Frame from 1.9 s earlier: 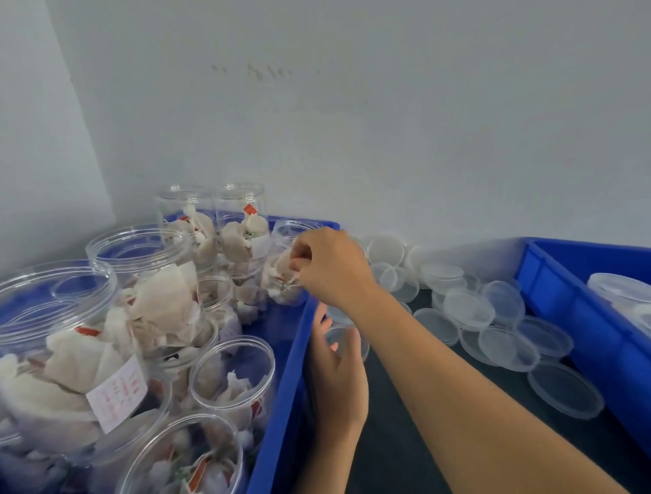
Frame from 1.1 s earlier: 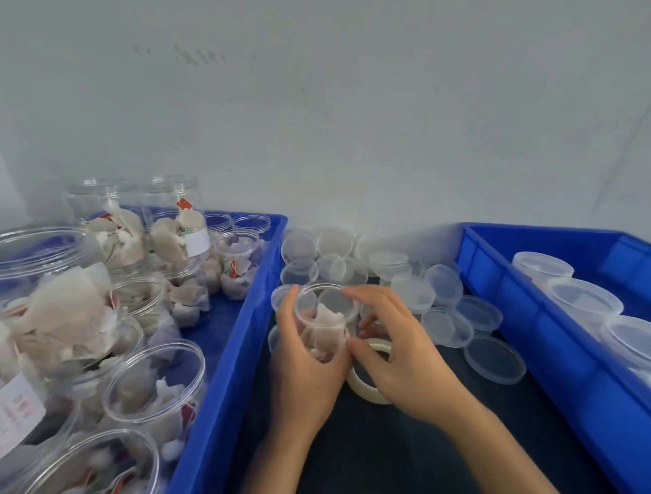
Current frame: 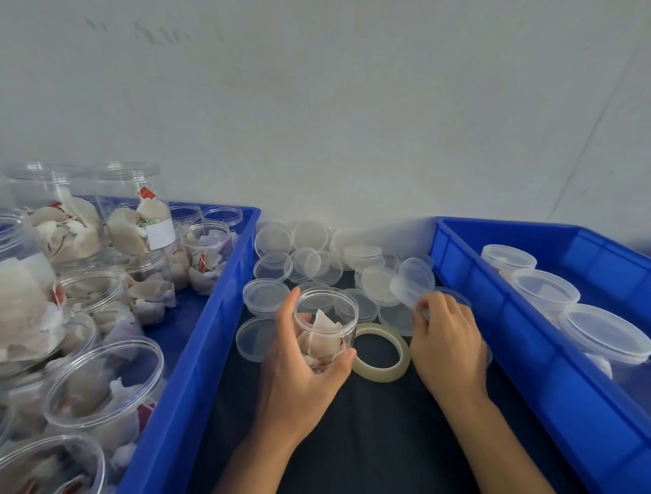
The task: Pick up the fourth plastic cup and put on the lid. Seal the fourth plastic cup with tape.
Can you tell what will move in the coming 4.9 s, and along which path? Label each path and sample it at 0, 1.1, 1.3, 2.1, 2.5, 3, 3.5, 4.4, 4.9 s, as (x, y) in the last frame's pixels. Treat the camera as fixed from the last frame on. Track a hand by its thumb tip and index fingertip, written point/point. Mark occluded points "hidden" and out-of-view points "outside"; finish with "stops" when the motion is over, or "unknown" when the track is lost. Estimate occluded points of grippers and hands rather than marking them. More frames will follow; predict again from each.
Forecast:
clear plastic cup with tea bags: (324, 330) (319, 334) (318, 335) (311, 334) (311, 336) (312, 336) (311, 338) (306, 329) (307, 330)
translucent round plastic lid: (412, 293) (324, 303) (323, 304) (314, 306) (315, 307) (317, 308) (314, 309) (307, 305) (309, 305)
left hand: (354, 358)/(303, 289) (356, 354)/(294, 285) (355, 352)/(293, 286) (351, 353)/(298, 293) (348, 349)/(296, 294) (351, 355)/(302, 294) (343, 354)/(300, 297) (344, 349)/(266, 293) (365, 360)/(358, 328)
right hand: (416, 314)/(420, 312) (344, 304)/(335, 286) (329, 314)/(333, 287) (314, 330)/(327, 295) (311, 330)/(333, 302) (311, 330)/(329, 304) (310, 330)/(326, 309) (362, 365)/(367, 360) (374, 377)/(372, 368)

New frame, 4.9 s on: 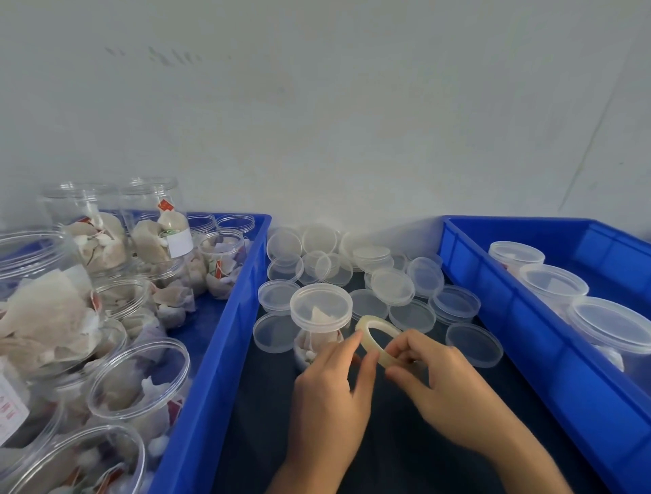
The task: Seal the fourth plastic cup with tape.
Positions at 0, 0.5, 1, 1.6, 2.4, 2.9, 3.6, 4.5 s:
roll of clear yellowish tape: (384, 342) (385, 340) (382, 341) (380, 365) (386, 369) (378, 360) (377, 346) (370, 340)
left hand: (377, 357)/(368, 326) (369, 358)/(365, 340) (365, 361)/(361, 356) (355, 363)/(351, 365) (366, 362)/(366, 370) (341, 350)/(346, 358) (327, 336)/(323, 290) (329, 324)/(329, 303)
right hand: (386, 373)/(383, 364) (384, 375)/(385, 365) (380, 376)/(381, 367) (373, 375)/(354, 354) (373, 372)/(364, 350) (363, 353)/(344, 347) (355, 328)/(361, 341) (350, 316)/(363, 335)

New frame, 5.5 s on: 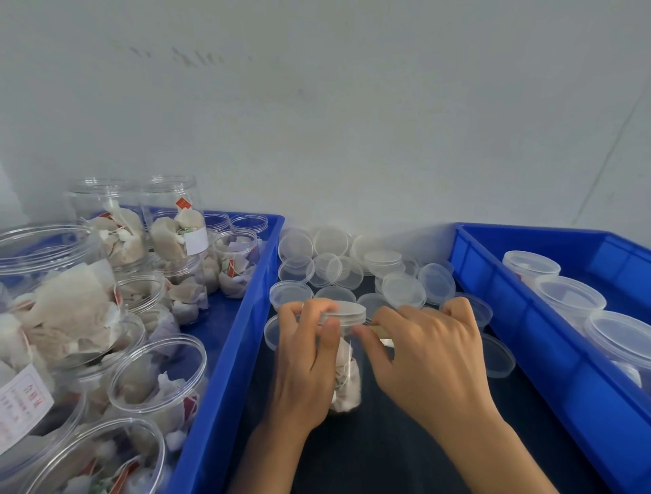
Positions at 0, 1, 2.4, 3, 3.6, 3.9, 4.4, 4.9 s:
clear plastic cup with tea bags: (339, 359) (336, 360) (326, 341) (331, 337) (330, 337) (341, 364) stops
translucent round plastic lid: (339, 312) (334, 314) (326, 307) (332, 309) (332, 309) (339, 315) (343, 313) (346, 314)
roll of clear yellowish tape: (392, 337) (391, 318) (389, 355) (371, 379) (397, 348) (396, 341) (395, 334) (397, 334)
left hand: (330, 315)/(343, 307) (319, 307)/(334, 318) (359, 339)/(358, 352) (347, 345)/(342, 362) (353, 346)/(346, 309) (340, 343)/(331, 295) (341, 343)/(340, 316) (372, 332)/(343, 306)
right hand: (367, 319)/(396, 345) (366, 308)/(367, 310) (390, 332)/(391, 338) (369, 362)/(358, 375) (373, 333)/(376, 338) (373, 328)/(382, 338) (373, 315)/(377, 325) (377, 312)/(377, 321)

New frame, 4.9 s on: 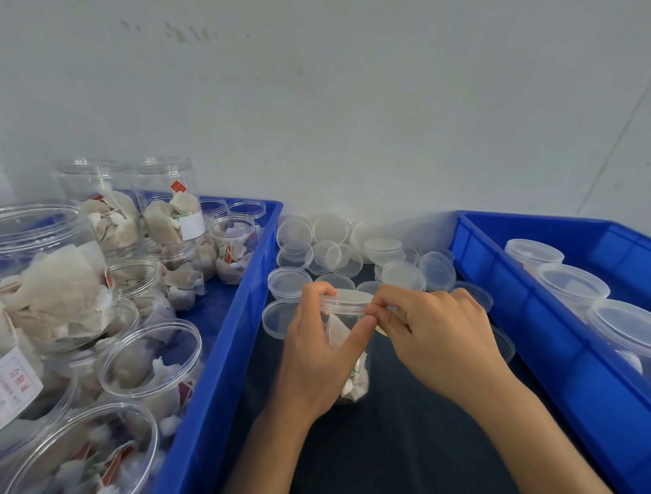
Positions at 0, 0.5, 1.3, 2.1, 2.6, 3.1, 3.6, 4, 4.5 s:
clear plastic cup with tea bags: (342, 347) (342, 349) (343, 358) (345, 363) (336, 356) (339, 359) (337, 359) (333, 349) (325, 350)
translucent round plastic lid: (345, 300) (342, 301) (342, 306) (345, 311) (336, 306) (340, 308) (339, 309) (336, 301) (332, 303)
roll of clear yellowish tape: (397, 321) (397, 320) (403, 319) (401, 325) (400, 328) (399, 328) (396, 332) (392, 326) (387, 332)
left hand: (372, 319)/(342, 293) (350, 305)/(340, 298) (340, 306)/(338, 302) (327, 306)/(346, 300) (317, 292)/(332, 308) (321, 294)/(339, 308) (313, 292)/(324, 304) (337, 300)/(321, 295) (349, 301)/(318, 297)
right hand: (377, 299)/(376, 308) (381, 302)/(381, 314) (379, 306)/(385, 306) (367, 312)/(365, 314) (377, 322)/(371, 317) (378, 319)/(376, 306) (372, 318)/(356, 302) stops

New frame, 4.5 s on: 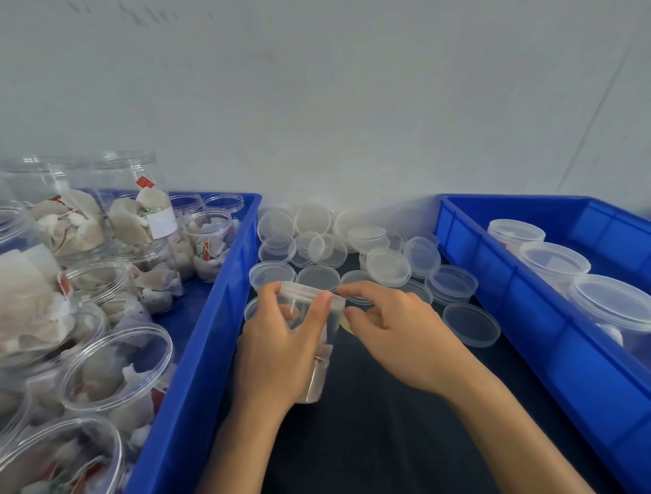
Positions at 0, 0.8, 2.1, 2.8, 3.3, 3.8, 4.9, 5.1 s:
clear plastic cup with tea bags: (306, 344) (320, 352) (320, 348) (325, 346) (320, 348) stops
translucent round plastic lid: (311, 295) (322, 300) (320, 297) (326, 296) (325, 298) stops
roll of clear yellowish tape: (370, 322) (381, 318) (380, 318) (377, 319) (380, 313) (379, 316) (383, 317) hidden
left hand: (328, 293)/(298, 290) (311, 292)/(314, 299) (313, 289)/(319, 300) (323, 295)/(317, 283) (335, 292)/(313, 283) (323, 294)/(323, 299) (338, 296)/(314, 284) (330, 301)/(312, 283)
right hand: (353, 307)/(335, 290) (348, 305)/(338, 291) (352, 297)/(343, 288) (351, 299)/(342, 285) (361, 305)/(345, 290) (355, 307)/(344, 296) (368, 312)/(346, 293) (365, 310)/(347, 297)

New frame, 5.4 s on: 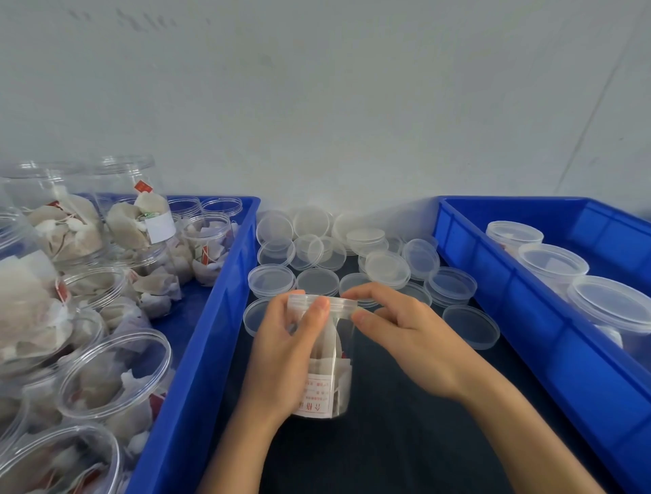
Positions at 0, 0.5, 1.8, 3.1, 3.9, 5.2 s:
clear plastic cup with tea bags: (321, 356) (322, 359) (327, 361) (334, 367) (325, 366) (325, 366)
translucent round plastic lid: (322, 305) (325, 305) (328, 308) (338, 313) (326, 312) (326, 310)
left hand: (325, 297)/(317, 300) (316, 296)/(324, 302) (331, 307)/(325, 307) (327, 311)/(330, 309) (329, 313)/(321, 293) (339, 316)/(317, 286)
right hand: (356, 310)/(343, 299) (353, 312)/(343, 301) (370, 321)/(356, 301) (361, 322)/(351, 301) (362, 320)/(361, 308) (349, 324)/(344, 289)

